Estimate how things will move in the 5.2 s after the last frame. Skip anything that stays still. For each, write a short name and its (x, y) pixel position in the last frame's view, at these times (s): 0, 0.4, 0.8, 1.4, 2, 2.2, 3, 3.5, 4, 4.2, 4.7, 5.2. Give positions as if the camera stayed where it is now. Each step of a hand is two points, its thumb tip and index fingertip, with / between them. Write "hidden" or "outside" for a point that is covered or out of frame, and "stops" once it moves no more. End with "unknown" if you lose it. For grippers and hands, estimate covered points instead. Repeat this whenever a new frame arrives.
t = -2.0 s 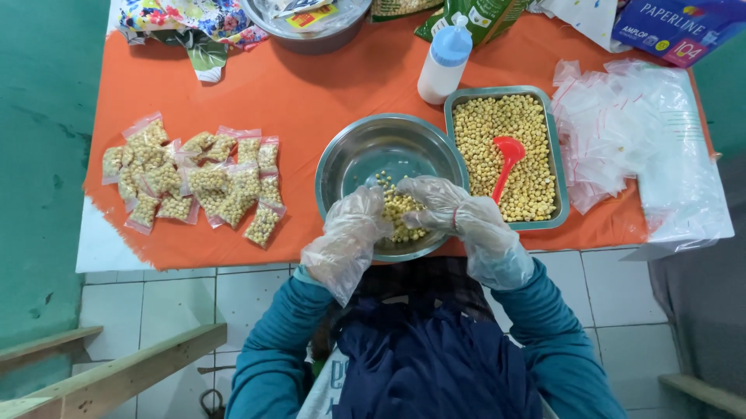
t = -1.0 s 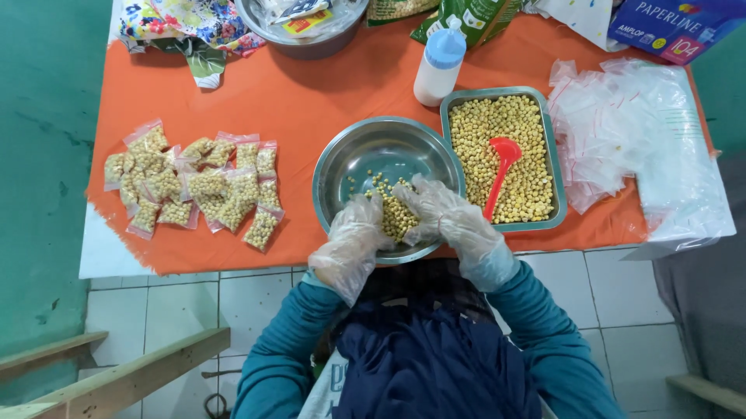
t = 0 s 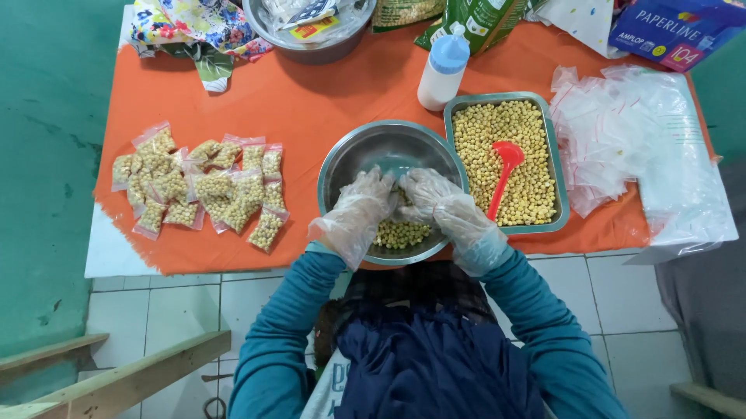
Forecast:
left hand: (397, 201)/(391, 178) (401, 219)/(391, 206) (402, 226)/(396, 198) (396, 233)/(388, 200) (391, 230)/(384, 207) (396, 224)/(390, 206) (395, 234)/(386, 192) (395, 227)/(387, 189) (420, 210)/(403, 195) (408, 198)/(395, 204) (391, 209)/(390, 197) (422, 200)/(419, 189)
right hand: (395, 216)/(406, 188) (404, 225)/(409, 210) (409, 219)/(400, 188) (395, 201)/(403, 203) (410, 235)/(396, 204) (400, 218)/(390, 198) (412, 244)/(410, 206) (405, 212)/(397, 184) (386, 217)/(395, 208) (403, 225)/(397, 208) (415, 200)/(402, 193) (424, 194)/(421, 181)

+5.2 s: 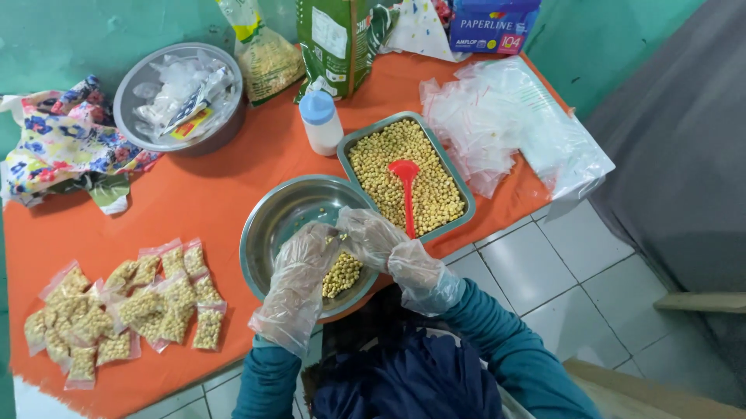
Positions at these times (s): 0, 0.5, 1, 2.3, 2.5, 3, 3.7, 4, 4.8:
small clear zip bag: hidden hidden hidden (403, 183) (366, 208) (321, 236) (265, 265) (270, 274) (294, 281)
left hand: (339, 242)/(335, 232) (431, 193)/(424, 174) (467, 169)/(465, 140) (419, 212)/(401, 156) (381, 234)/(360, 186) (339, 251)/(316, 220) (278, 270)/(249, 247) (284, 278)/(250, 251) (315, 280)/(286, 252)
right hand: (338, 236)/(331, 226) (430, 185)/(429, 169) (509, 108)/(516, 97) (411, 189)/(412, 182) (370, 215)/(370, 207) (324, 236)/(322, 229) (317, 213)/(310, 213) (316, 260)/(310, 264) (333, 235)/(320, 237)

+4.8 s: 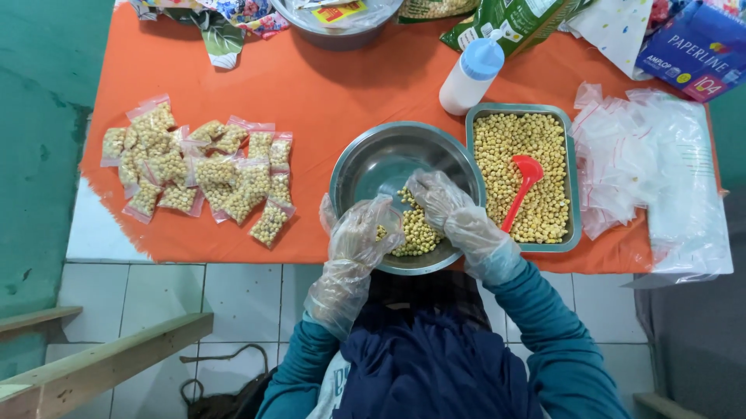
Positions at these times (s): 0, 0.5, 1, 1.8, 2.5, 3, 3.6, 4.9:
right hand: (426, 196)/(411, 192) (427, 255)/(424, 211) (421, 235)/(413, 222) (421, 224)/(415, 210) (421, 234)/(415, 221) (414, 220)/(406, 206) (417, 244)/(413, 223) (408, 245)/(409, 228)

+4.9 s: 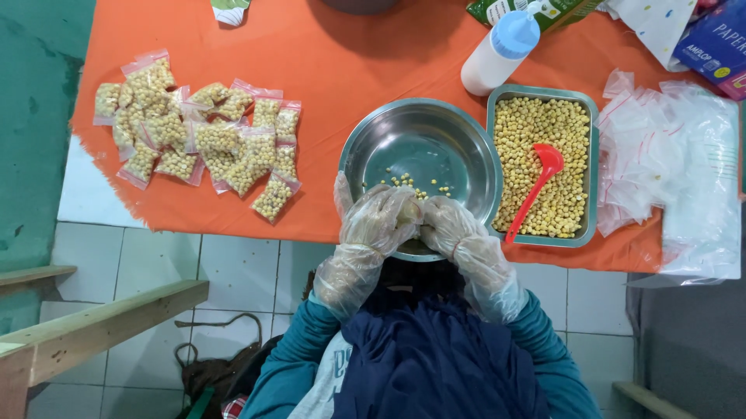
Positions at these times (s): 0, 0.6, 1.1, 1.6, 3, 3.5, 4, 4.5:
small clear zip bag: (409, 214) (406, 213) (408, 211) (410, 212) (408, 209) (426, 218) (428, 224) (424, 238)
left hand: (422, 224)/(415, 189) (419, 228)/(412, 190) (422, 223)/(413, 188) (418, 227)/(412, 188) (418, 221)/(411, 182) (432, 237)/(433, 203) (440, 236)/(435, 203) (428, 230)/(426, 210)
right hand: (415, 230)/(417, 211) (422, 217)/(413, 200) (415, 233)/(418, 212) (425, 218)/(418, 197) (426, 205)/(421, 199) (444, 207)/(440, 190) (437, 216)/(441, 197) (432, 224)/(436, 218)

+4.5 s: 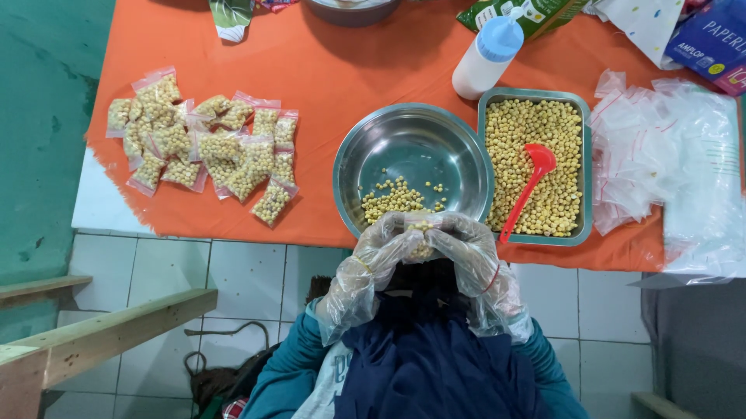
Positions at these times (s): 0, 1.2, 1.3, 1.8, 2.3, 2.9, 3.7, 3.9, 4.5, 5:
small clear zip bag: (421, 239) (427, 230) (428, 227) (427, 232) (424, 229) (425, 232) (425, 239) (425, 239) (425, 231) (432, 220)
left hand: (424, 230)/(422, 211) (429, 229)/(424, 206) (426, 225)/(423, 204) (427, 229)/(423, 209) (416, 229)/(414, 221) (420, 228)/(417, 221) (426, 238)/(426, 231) (426, 239)/(426, 232) (430, 235)/(423, 219) (429, 243)/(423, 232)
right hand: (428, 225)/(433, 220) (432, 219)/(435, 208) (427, 221)/(431, 206) (429, 223)/(428, 212) (437, 229)/(439, 220) (436, 232)/(440, 228) (422, 226)/(429, 224) (419, 225)/(428, 224) (409, 221)/(424, 224) (415, 229)/(424, 219)

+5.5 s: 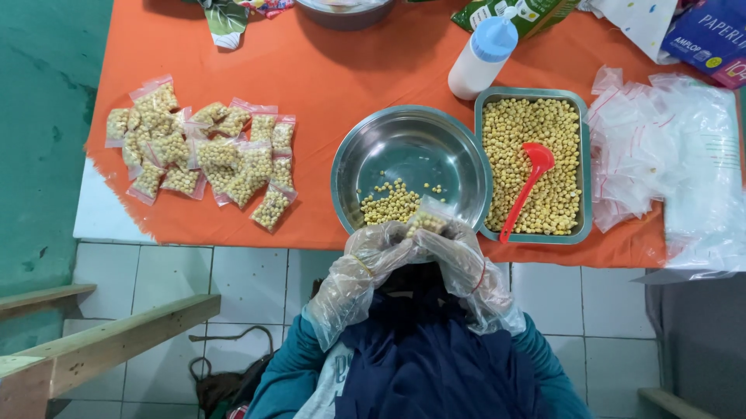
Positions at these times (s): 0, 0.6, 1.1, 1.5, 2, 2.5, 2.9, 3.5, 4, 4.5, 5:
small clear zip bag: (429, 219) (428, 219) (415, 222) (407, 223) (396, 220) (316, 166) (293, 131) (297, 135) (301, 140) stops
left hand: (421, 242)/(418, 231) (416, 243)/(412, 237) (400, 221)/(401, 216) (403, 209)/(403, 203) (397, 201)/(397, 192) (304, 169)/(293, 152) (275, 151)/(267, 138) (318, 154)/(310, 136) (472, 186)/(481, 165) (581, 194)/(599, 163) (646, 164)/(651, 136)
right hand: (412, 228)/(416, 212) (411, 226)/(411, 205) (425, 231)/(436, 203) (421, 231)/(414, 209) (400, 202)/(400, 188) (313, 156)/(313, 147) (294, 120)/(291, 114) (348, 126)/(341, 112) (492, 179)/(487, 162) (634, 179)/(641, 168) (628, 143)/(640, 131)

